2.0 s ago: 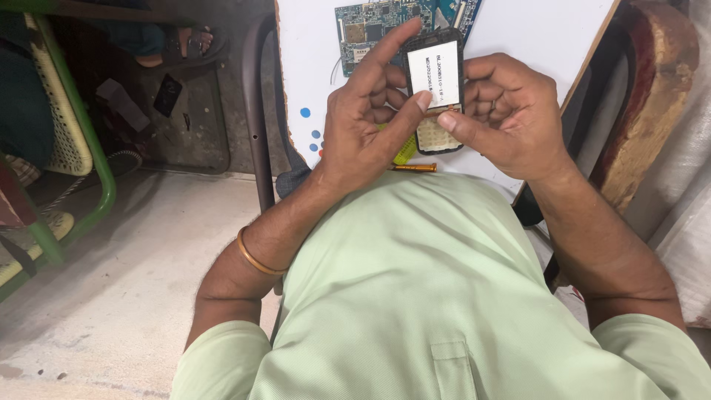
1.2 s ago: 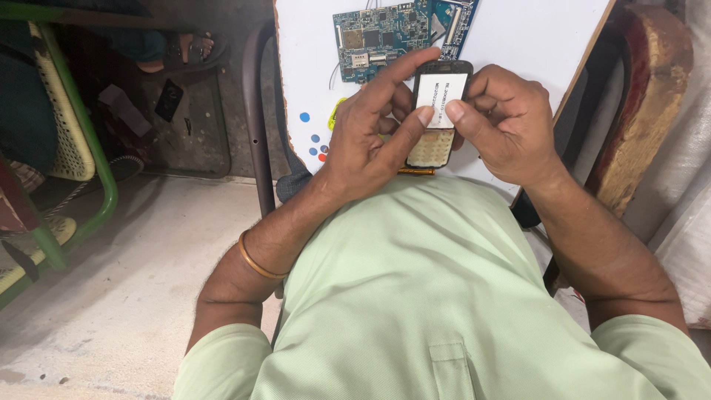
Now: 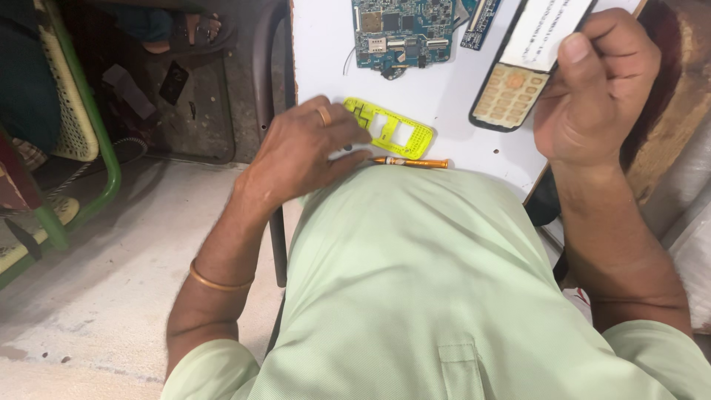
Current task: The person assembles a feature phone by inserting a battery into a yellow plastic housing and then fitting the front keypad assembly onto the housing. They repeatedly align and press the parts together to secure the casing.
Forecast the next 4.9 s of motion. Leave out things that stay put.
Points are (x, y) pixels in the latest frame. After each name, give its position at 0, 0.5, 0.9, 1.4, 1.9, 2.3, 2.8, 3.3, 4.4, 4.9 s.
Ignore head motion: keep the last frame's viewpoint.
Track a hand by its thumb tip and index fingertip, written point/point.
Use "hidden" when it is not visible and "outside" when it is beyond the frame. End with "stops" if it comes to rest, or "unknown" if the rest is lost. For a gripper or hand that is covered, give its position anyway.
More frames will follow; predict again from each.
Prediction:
black phone front casing with keypad: (534, 53) (546, 41) (547, 47) (559, 38) (557, 38) (555, 43) (500, 68) (483, 81) (476, 111) (470, 114)
small LCD screen with white back: (545, 27) (561, 17) (563, 18) (575, 13) (571, 18) (570, 21) (513, 47) (485, 58) (480, 86) (476, 89)
yellow plastic phone housing: (388, 128) (380, 129) (410, 84) (431, 92) stops
small orange screwdriver: (409, 162) (409, 162) (409, 162) (409, 162) (414, 151) (429, 98) (429, 110) hidden hidden hidden
left hand: (368, 158)/(364, 141) (347, 144)/(339, 97) (385, 115)/(360, 66) (367, 166)/(363, 144) (368, 156)/(366, 150) (379, 107)/(363, 77) (412, 94)/(406, 45) (452, 98)/(457, 44) (467, 116)/(469, 78) (453, 112)/(461, 37)
right hand: (579, 48)/(562, 57) (601, 35)/(582, 46) (594, 41)/(578, 45) (607, 33)/(584, 54) (609, 37)/(582, 55) (612, 34)/(580, 44) (536, 64)/(532, 63) (518, 68)/(507, 68) (492, 93)/(484, 95) (486, 101)/(478, 98)

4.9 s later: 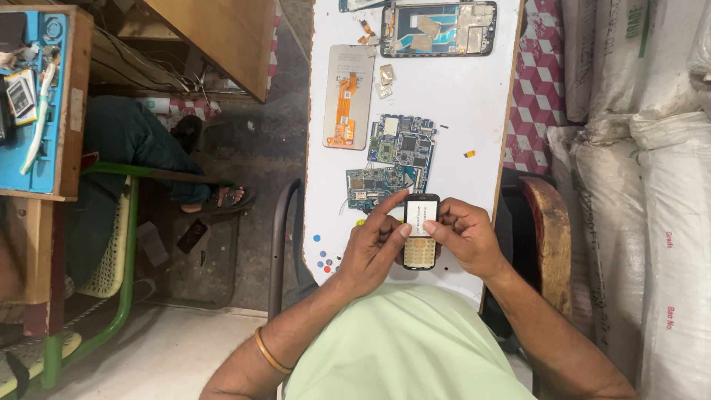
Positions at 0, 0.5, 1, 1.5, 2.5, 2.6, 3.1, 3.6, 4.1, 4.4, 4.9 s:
black phone front casing with keypad: (420, 232) (410, 217) (414, 209) (415, 207) (428, 198) stops
small LCD screen with white back: (421, 218) (412, 203) (414, 198) (415, 196) (412, 199) stops
left hand: (406, 228)/(406, 190) (396, 216)/(388, 179) (403, 219)/(390, 178) (403, 217)/(391, 175) (398, 210)/(394, 181) stops
right hand: (430, 226)/(426, 225) (423, 226)/(418, 201) (423, 219)/(419, 196) (424, 217)/(422, 192) (434, 201)/(443, 177) (434, 200)/(440, 178) (434, 200)/(440, 183) stops

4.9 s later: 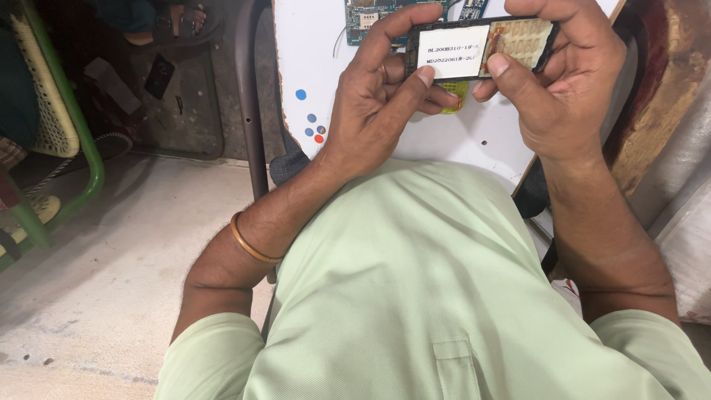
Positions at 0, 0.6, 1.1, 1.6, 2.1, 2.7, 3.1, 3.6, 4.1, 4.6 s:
black phone front casing with keypad: (481, 50) (478, 53) (487, 64) (453, 58) (455, 48) (463, 55) (459, 54) (458, 59) (456, 76) (479, 50)
small LCD screen with white back: (452, 52) (448, 57) (459, 68) (443, 43) (459, 23) (468, 35) (462, 30) (462, 39) (460, 55) (484, 26)
left hand: (422, 71)/(423, 17) (424, 68)/(427, 20) (441, 76)/(441, 31) (445, 92)/outside (434, 76)/outside (442, 86)/outside (435, 80)/outside (438, 76)/(424, 5) (440, 83)/(425, 21) (456, 97)/(438, 6)
right hand: (496, 53)/(513, 20) (492, 56)/(509, 20) (506, 51)/(521, 28) (484, 70)/(511, 44) (474, 77)/outside (476, 76)/outside (478, 72)/(489, 5) (478, 68)/(475, 36) (471, 72)/(472, 66) (505, 47)/(489, 36)

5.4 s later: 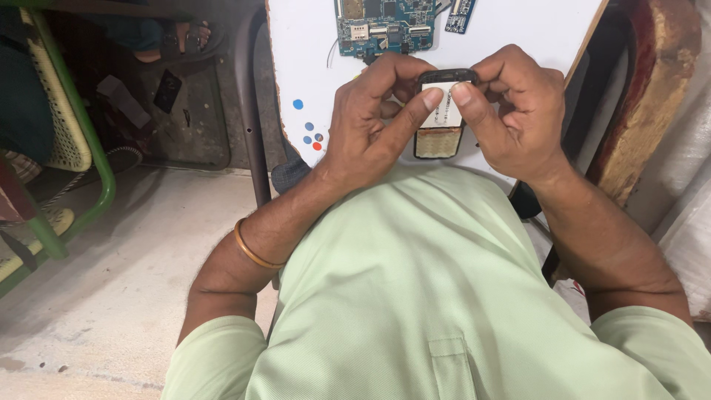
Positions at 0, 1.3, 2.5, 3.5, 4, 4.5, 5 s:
black phone front casing with keypad: (443, 117) (426, 76) (423, 69) (426, 59) (430, 63) (408, 69) (375, 89)
small LCD screen with white back: (443, 104) (423, 50) (420, 41) (425, 36) (437, 60) stops
left hand: (432, 95)/(432, 78) (391, 57)/(409, 50) (388, 56)/(403, 31) (401, 66)/(397, 46) (407, 80)/(406, 46) (387, 74)/(419, 62) (381, 113)/(377, 83)
right hand: (461, 87)/(474, 94) (433, 108)/(442, 60) (449, 103)/(446, 89) (444, 101)/(448, 80) (432, 106)/(445, 82) (441, 108)/(453, 77) (430, 91)/(445, 63)

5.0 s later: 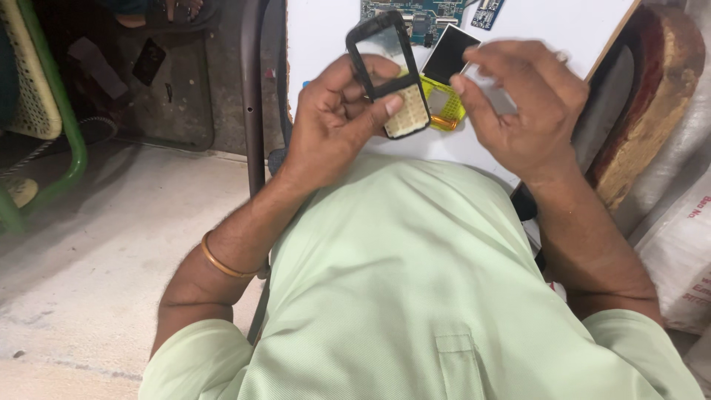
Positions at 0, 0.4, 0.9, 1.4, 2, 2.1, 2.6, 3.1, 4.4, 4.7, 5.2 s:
black phone front casing with keypad: (390, 76) (365, 33) (367, 36) (408, 73) (443, 82) (441, 83) (447, 81) (455, 89) (450, 80) (447, 88) (449, 107)
small LCD screen with white back: (450, 54) (450, 54) (451, 59) (515, 42) (499, 66) (493, 64) (487, 65) (475, 70) (457, 64) (452, 75) (454, 91)
left hand: (394, 102)/(393, 69) (395, 85)/(365, 19) (393, 73)/(368, 21) (414, 101)/(407, 27) (434, 118)/(437, 38) (435, 116)/(435, 38) (438, 118)/(446, 50) (451, 123)/(454, 52) (433, 85)/(440, 61) (435, 87)/(441, 72) (444, 99)/(453, 90)
right hand: (446, 83)/(466, 54) (453, 73)/(478, 11) (443, 78)/(463, 25) (543, 33)/(553, 12) (517, 54)/(518, 59) (516, 56)/(511, 60) (512, 65)/(529, 42) (484, 71)/(498, 41) (482, 76)/(483, 46) (473, 79)/(475, 66) (479, 71)/(481, 71)

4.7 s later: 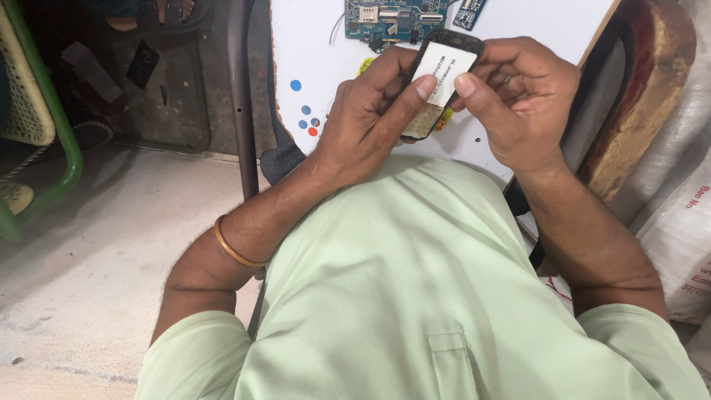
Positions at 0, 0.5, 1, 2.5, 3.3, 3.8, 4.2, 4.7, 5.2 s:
black phone front casing with keypad: (439, 87) (442, 106) (448, 98) (318, 17) (329, 25) (413, 49) (501, 37) (548, 15) (514, 31)
small LCD screen with white back: (443, 73) (446, 90) (455, 81) hidden hidden (404, 26) (500, 16) (553, 0) (517, 13)
small orange screwdriver: hidden hidden hidden (388, 107) (399, 148) stops
left hand: (427, 86)/(433, 71) (436, 98)/(445, 89) (432, 95)/(445, 75) (288, 7)/(292, 9) (311, 19)/(313, 22) (407, 57)/(396, 40) (400, 81)/(382, 24) (382, 112)/(373, 90) (414, 96)/(427, 43)
right hand: (465, 78)/(467, 64) (471, 69)/(473, 69) (480, 64)/(483, 64) (400, 130)/(422, 113) (408, 117)/(420, 79) (439, 94)/(446, 50) (508, 47)/(521, 25) (559, 19)/(564, 4) (527, 41)/(536, 18)

